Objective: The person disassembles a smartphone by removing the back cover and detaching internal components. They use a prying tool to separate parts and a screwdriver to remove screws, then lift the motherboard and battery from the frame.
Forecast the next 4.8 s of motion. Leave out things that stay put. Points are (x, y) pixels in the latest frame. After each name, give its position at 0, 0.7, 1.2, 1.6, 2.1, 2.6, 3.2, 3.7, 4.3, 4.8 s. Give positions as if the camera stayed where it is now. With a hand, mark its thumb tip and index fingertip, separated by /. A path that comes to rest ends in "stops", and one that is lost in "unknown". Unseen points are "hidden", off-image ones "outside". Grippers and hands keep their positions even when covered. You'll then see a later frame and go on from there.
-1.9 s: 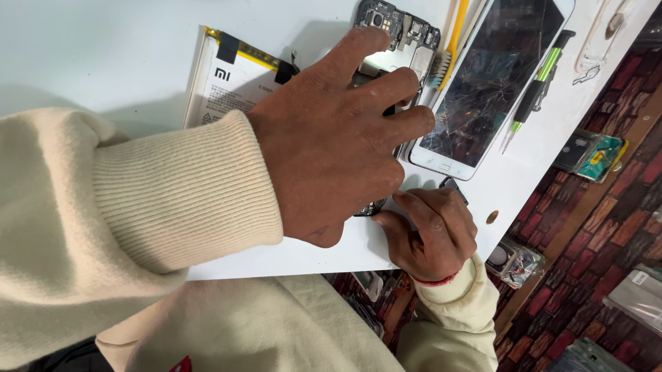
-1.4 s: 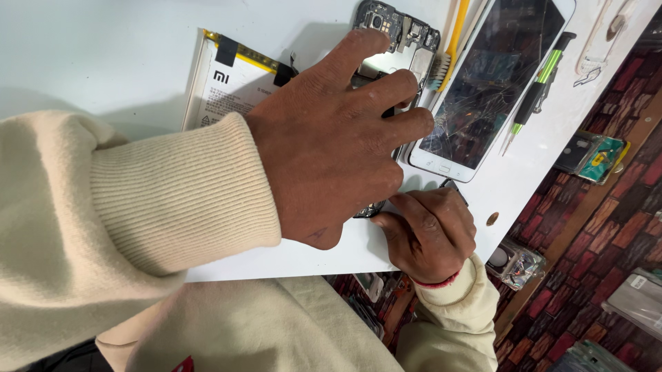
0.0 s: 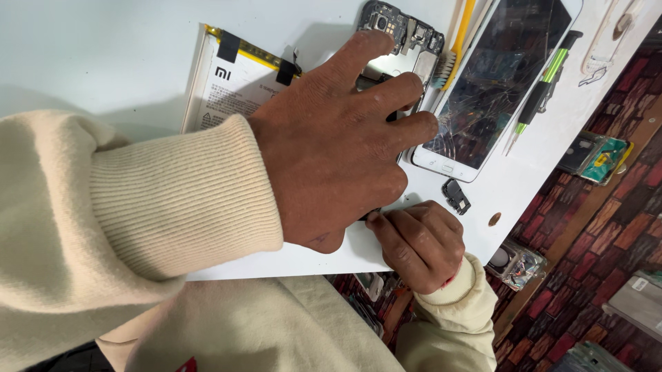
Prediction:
opened smartphone frame with motherboard: (381, 93) (379, 91) (384, 94) (387, 98) (387, 110) (389, 114) (401, 134) (417, 147) (441, 174) (432, 157)
left hand: (337, 211)/(341, 184) (332, 218)/(347, 184) (328, 217)/(340, 182) (324, 214)/(341, 182) (331, 205)/(367, 186) (375, 183)/(411, 175) (391, 82)/(437, 53) (394, 93)/(444, 69) (439, 52)/(493, 25) (409, 111)/(464, 32)
right hand: (367, 216)/(374, 217) (375, 213)/(371, 211) (387, 209)/(382, 211) (385, 217)/(394, 215) (384, 215)/(393, 213) (376, 217)/(382, 219) (400, 228)/(399, 230) (420, 217)/(426, 215) (510, 140)/(521, 135) (509, 134)/(517, 131)

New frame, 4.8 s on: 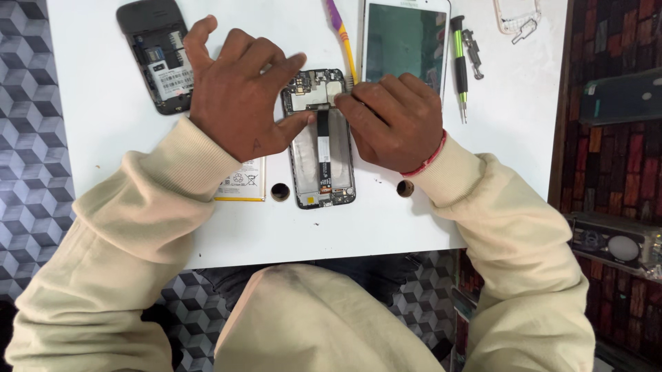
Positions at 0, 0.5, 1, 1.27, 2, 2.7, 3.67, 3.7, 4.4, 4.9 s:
opened smartphone frame with motherboard: (320, 138) (315, 138) (319, 137) (318, 135) (316, 130) (308, 119) stops
left hand: (301, 121)/(294, 69) (299, 117)/(292, 77) (303, 110)/(297, 63) (307, 106)/(302, 43) (298, 107)/(282, 46) (296, 95)/(287, 70) (296, 97)/(288, 81) (295, 97)/(288, 81) (298, 98)/(290, 82) (298, 98)/(288, 87)
right hand: (350, 100)/(341, 96) (346, 99)/(338, 94) (346, 98)/(339, 94) (348, 97)/(336, 92) (353, 95)/(337, 82) (356, 103)/(345, 86) (347, 101)/(341, 103) (347, 101)/(342, 103) (342, 118)/(340, 106) (343, 120)/(338, 106)

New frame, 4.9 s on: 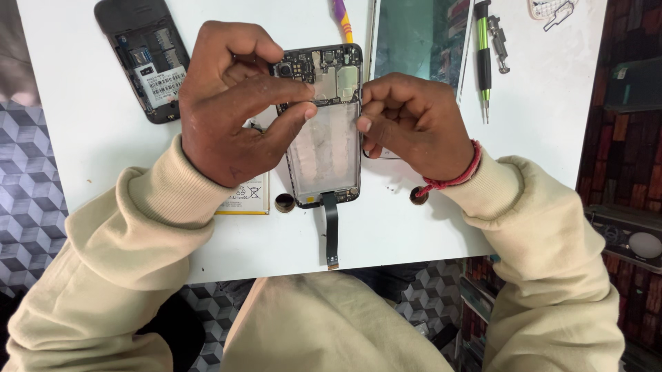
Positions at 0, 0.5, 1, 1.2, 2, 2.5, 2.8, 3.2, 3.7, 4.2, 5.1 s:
opened smartphone frame with motherboard: (322, 127) (324, 132) (325, 132) (324, 133) (323, 133) (320, 132) (317, 128) (317, 122) (315, 115) (312, 114) (306, 113)
left hand: (313, 101)/(303, 90) (314, 109)/(306, 97) (315, 109)/(305, 96) (312, 110)/(304, 98) (308, 113)/(300, 102) (306, 112)/(295, 103) (302, 107)/(293, 97) (300, 101)/(291, 92) (285, 106)/(285, 88) (284, 101)/(277, 85) (280, 93)/(274, 83)
right hand: (363, 123)/(357, 107) (371, 111)/(362, 112) (368, 112)/(362, 114) (367, 120)/(363, 116) (363, 140)/(361, 119) (364, 158)/(359, 115) (361, 160)/(347, 104) (363, 166)/(347, 93) (365, 172)/(345, 77) (365, 174)/(342, 70) (356, 181)/(349, 60)

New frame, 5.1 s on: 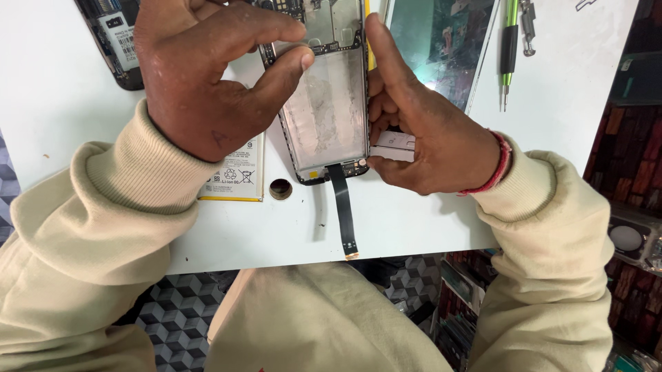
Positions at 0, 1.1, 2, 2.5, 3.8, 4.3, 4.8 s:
opened smartphone frame with motherboard: (319, 83) (315, 83) (311, 83) (310, 81) (318, 75) (339, 93) (335, 98)
left hand: (289, 55)/(284, 42) (280, 61)/(281, 39) (278, 63)/(280, 41) (273, 60)/(277, 41) (281, 59)/(274, 13) (315, 85)/(311, 51) (322, 81)/(311, 34)
right hand: (366, 164)/(379, 20) (367, 161)/(363, 55) (361, 169)/(342, 69) (354, 166)/(332, 78) (382, 114)/(377, 66) (392, 82)/(381, 97) (391, 91)/(376, 97)

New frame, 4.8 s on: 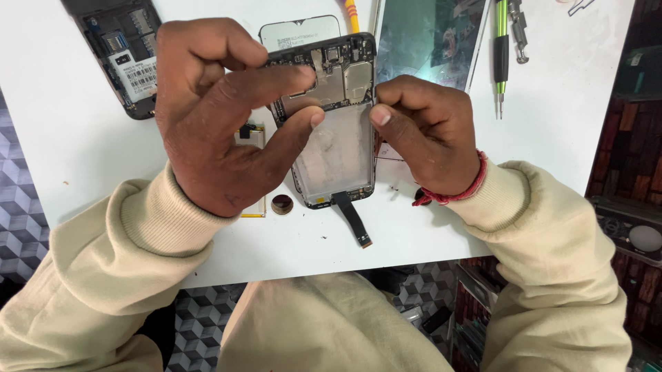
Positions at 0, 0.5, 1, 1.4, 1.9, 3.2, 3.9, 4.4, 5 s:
opened smartphone frame with motherboard: (325, 122) (345, 91) (344, 81) (345, 80) (356, 90) (331, 81) (314, 67) (309, 63) (311, 59)
left hand: (311, 108)/(295, 69) (323, 134)/(292, 28) (328, 123)/(285, 26) (328, 123)/(291, 31) (330, 130)/(307, 34) (311, 114)/(268, 14) (298, 100)/(253, 17) (296, 94)/(242, 8) (294, 95)/(235, 8)
right hand: (381, 111)/(368, 116) (407, 82)/(391, 90) (401, 99)/(386, 83) (392, 99)/(383, 91) (420, 90)/(405, 115) (370, 133)/(367, 83) (358, 151)/(360, 49) (362, 154)/(374, 46) (361, 147)/(376, 47)

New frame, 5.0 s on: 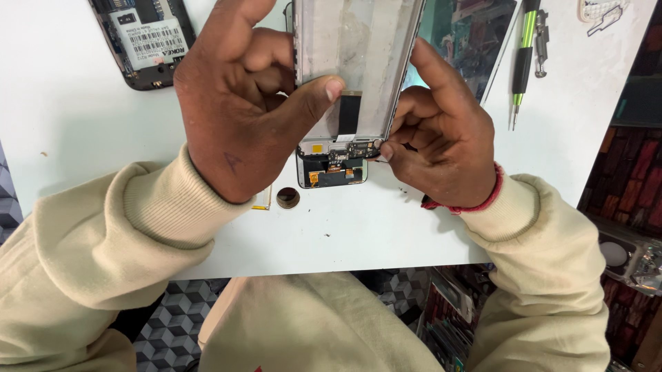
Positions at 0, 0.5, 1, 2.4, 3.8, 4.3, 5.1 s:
opened smartphone frame with motherboard: (350, 48) (334, 43) (326, 29) (329, 63) (406, 181) (366, 194) (368, 189)
left hand: (330, 83)/outside (316, 71)/outside (316, 78)/outside (391, 176)/(383, 163) (383, 180)/(393, 132) (377, 176)/(401, 125) (363, 172)/(384, 172)
right hand: (384, 144)/(416, 42) (389, 128)/(411, 59) (405, 127)/(409, 76) (454, 96)/(437, 75) (469, 121)/(475, 95) (413, 150)/(418, 123) (415, 146)/(421, 124)

